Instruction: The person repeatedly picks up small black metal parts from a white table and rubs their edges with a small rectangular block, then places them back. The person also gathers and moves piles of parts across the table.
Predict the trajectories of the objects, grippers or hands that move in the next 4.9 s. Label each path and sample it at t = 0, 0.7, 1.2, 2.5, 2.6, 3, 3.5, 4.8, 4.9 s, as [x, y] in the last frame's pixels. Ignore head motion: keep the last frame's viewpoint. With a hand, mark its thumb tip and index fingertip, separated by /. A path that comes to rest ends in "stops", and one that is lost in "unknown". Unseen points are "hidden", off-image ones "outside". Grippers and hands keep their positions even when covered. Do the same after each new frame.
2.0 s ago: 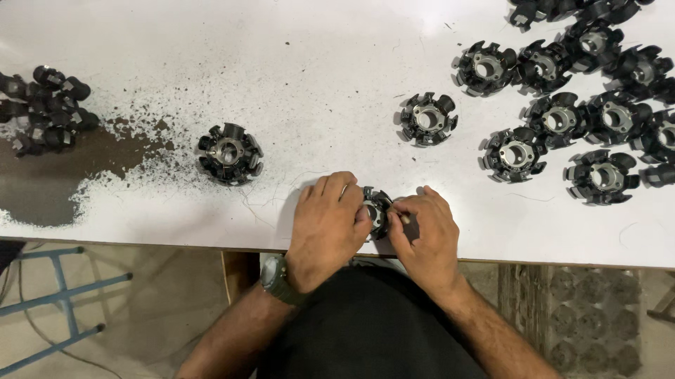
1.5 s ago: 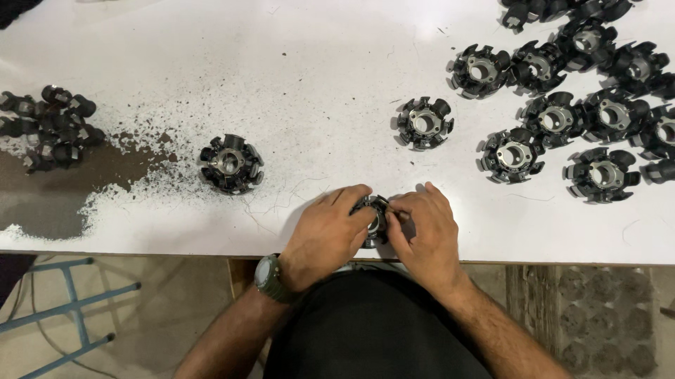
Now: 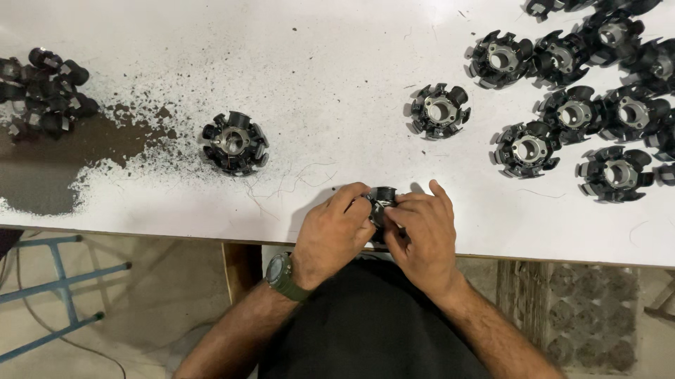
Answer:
small cream block tool with blade: [399, 226] [481, 142] [426, 210] [396, 217] [393, 219] [392, 216] [401, 209] hidden hidden
black round stator core: [380, 211] [467, 150] [472, 149] stops
black round stator core: [233, 142] [249, 133] [371, 203] [372, 203] [371, 203] [372, 200] [370, 206] [370, 212] [370, 212]
left hand: [365, 218]/[364, 207] [281, 149]/[228, 74] [378, 225]/[382, 188] [366, 206]/[361, 204] [367, 207]/[362, 205] [368, 207]/[363, 204] [360, 194]/[359, 185] [354, 214]/[354, 203] [355, 214]/[354, 202]
right hand: [387, 221]/[389, 211] [476, 144]/[484, 135] [424, 214]/[434, 206] [388, 219]/[394, 209] [385, 221]/[389, 210] [384, 218]/[387, 207] [394, 208]/[398, 200] [379, 220]/[379, 208] [379, 219]/[379, 209]

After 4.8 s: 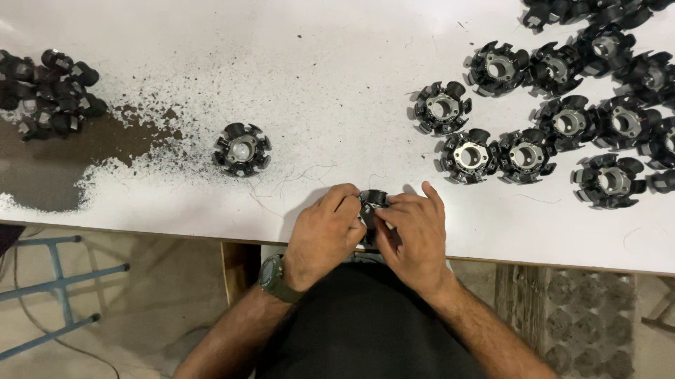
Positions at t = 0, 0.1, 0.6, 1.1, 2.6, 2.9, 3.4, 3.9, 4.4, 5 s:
small cream block tool with blade: hidden hidden [440, 163] [417, 205] [393, 226] [391, 228] [395, 227] [395, 218] [394, 216] [390, 231]
black round stator core: [370, 215] [371, 215] [398, 133] stops
black round stator core: [242, 149] [242, 149] [243, 148] [363, 215] [367, 211] [368, 212] [363, 216] [367, 216] stops
left hand: [354, 217]/[355, 206] [355, 217]/[355, 205] [278, 161]/[216, 119] [351, 242]/[379, 180] [365, 215]/[361, 212] [365, 217]/[360, 212] [337, 198]/[326, 190] [356, 208]/[352, 197] stops
right hand: [379, 223]/[379, 212] [379, 222]/[379, 212] [434, 170]/[443, 161] [413, 210]/[423, 201] [384, 226]/[390, 217] [379, 225]/[384, 216] [385, 222]/[391, 215] [386, 217]/[394, 208] [382, 216]/[391, 207] [377, 231]/[381, 221]

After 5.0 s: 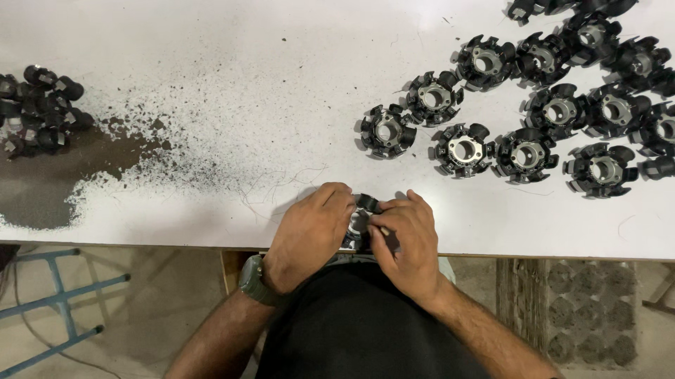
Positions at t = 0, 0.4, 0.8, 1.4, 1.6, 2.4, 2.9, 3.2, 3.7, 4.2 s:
small cream block tool with blade: [384, 231] hidden hidden hidden [419, 212] stops
black round stator core: [463, 149] [463, 149] [463, 149] [463, 149] [463, 149] [533, 157] [626, 168] outside outside outside
black round stator core: [360, 221] [359, 221] [360, 220] [368, 223] [366, 195] [389, 130] [449, 89] [507, 190] outside outside
black round stator core: [433, 98] [433, 98] [433, 98] [433, 98] [433, 98] [433, 98] [449, 106] [508, 205] outside hidden
black round stator core: [601, 169] [601, 169] [601, 169] [601, 169] [601, 169] [601, 169] [597, 182] [649, 214] outside outside
left hand: [349, 209]/[349, 200] [343, 219]/[344, 203] [345, 221]/[345, 206] [388, 249]/[372, 186] [387, 224]/[371, 158] [402, 158]/[387, 94] [457, 123]/[463, 57] [495, 227]/[524, 173] [623, 156]/[656, 91] [478, 104]/[486, 48]
right hand: [372, 230]/[375, 220] [371, 226]/[374, 214] [368, 226]/[370, 216] [420, 215]/[423, 204] [460, 186]/[478, 173] [488, 180]/[523, 170] [565, 175]/[611, 165] [610, 210]/[666, 210] outside outside

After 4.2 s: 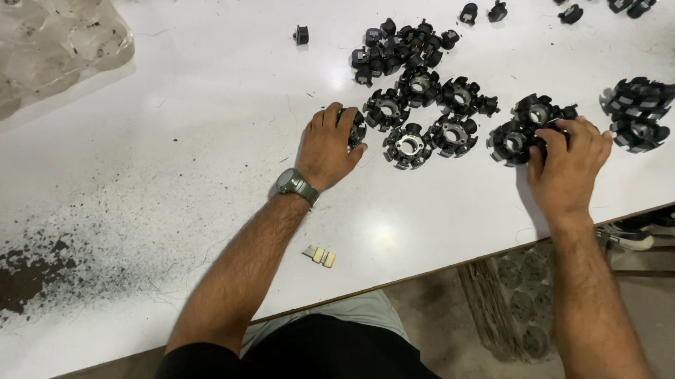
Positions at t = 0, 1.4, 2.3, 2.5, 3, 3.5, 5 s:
small cream block tool with blade: [320, 256] [320, 256] [320, 256] [320, 256] [320, 256] [321, 256] [282, 268]
black round stator core: [349, 126] [422, 143] [497, 105] [476, 140] [563, 93] [567, 44] hidden
black round stator core: [408, 146] [426, 157] [484, 111] [463, 145] [547, 102] [552, 55] hidden
black round stator core: [454, 135] [454, 135] [454, 135] [451, 157] [534, 111] [539, 64] hidden
black round stator core: [386, 109] [386, 109] [394, 105] [391, 124] [491, 120] [520, 100] hidden
black round stator core: [513, 143] [587, 124] hidden hidden hidden hidden hidden
left hand: [363, 149]/[352, 106] [436, 169]/[423, 124] [414, 124]/[396, 73] [406, 150]/[393, 101] [489, 150]/[481, 80] [267, 165]/[265, 153] outside
right hand: [528, 141]/[537, 128] [624, 108]/[609, 116] [463, 125]/[488, 113] [448, 159]/[475, 154] [557, 116]/[586, 107] [334, 266]/[336, 250] [312, 262]/[313, 260]

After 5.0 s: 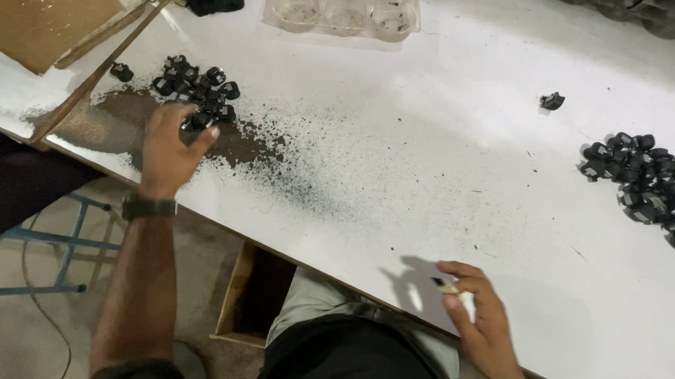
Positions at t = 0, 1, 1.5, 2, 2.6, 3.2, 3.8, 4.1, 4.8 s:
small cream block tool with blade: [446, 286] [458, 306] [475, 287] [493, 292] [486, 291] [442, 277] [449, 279] [442, 277] [433, 316]
pile of small black bobbins: [196, 95] [297, 140] [413, 206] [440, 205] stops
small black bobbin: hidden hidden [357, 233] [384, 244] [402, 276] [408, 286] [414, 286] [415, 284] [412, 290]
left hand: [224, 124]/[198, 97] [322, 135]/[320, 116] [447, 204]/[449, 177] [389, 254]/[366, 236] [403, 291]/[411, 265] [405, 300]/[413, 277] [408, 298]/[423, 278] [402, 301]/[421, 285] [398, 301]/[401, 294]
right hand: [447, 295]/[446, 294] [457, 304]/[458, 308] [463, 298]/[466, 297] [472, 296]/[490, 288] [465, 299]/[471, 289] [424, 296]/[424, 283] [418, 314]/[435, 283] [410, 303]/[425, 283] [415, 323]/[432, 316]

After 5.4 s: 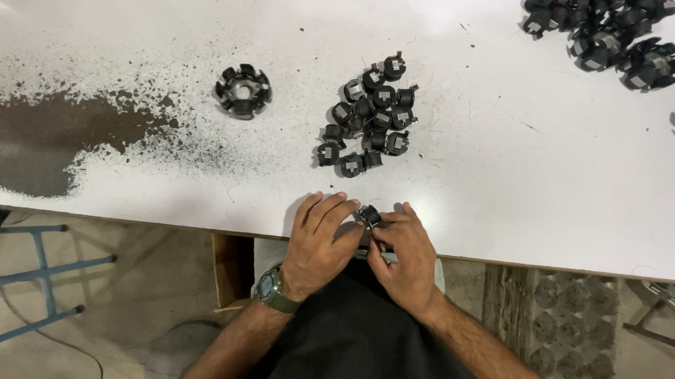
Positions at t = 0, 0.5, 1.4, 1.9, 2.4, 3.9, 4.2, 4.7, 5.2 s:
small cream block tool with blade: [380, 242] [378, 244] [386, 214] [390, 198] [381, 204] [381, 207] [384, 204] [384, 243] [389, 241]
small black bobbin: [368, 217] [365, 216] [364, 214] [365, 212] [361, 218] [366, 222] [366, 220] [373, 221] [382, 217]
left hand: [358, 232]/[359, 227] [356, 228]/[354, 227] [349, 228]/[357, 222] [348, 206]/[342, 195] [347, 212]/[344, 207] [356, 231]/[358, 221] [348, 223]/[346, 218] [361, 232]/[353, 227] [370, 226]/[363, 220]
right hand: [372, 240]/[377, 232] [372, 243]/[376, 240] [371, 242]/[368, 234] [369, 235]/[385, 209] [361, 235]/[374, 214] [363, 238]/[374, 216] [367, 234]/[379, 215] [378, 247]/[381, 238] [388, 236]/[388, 229]

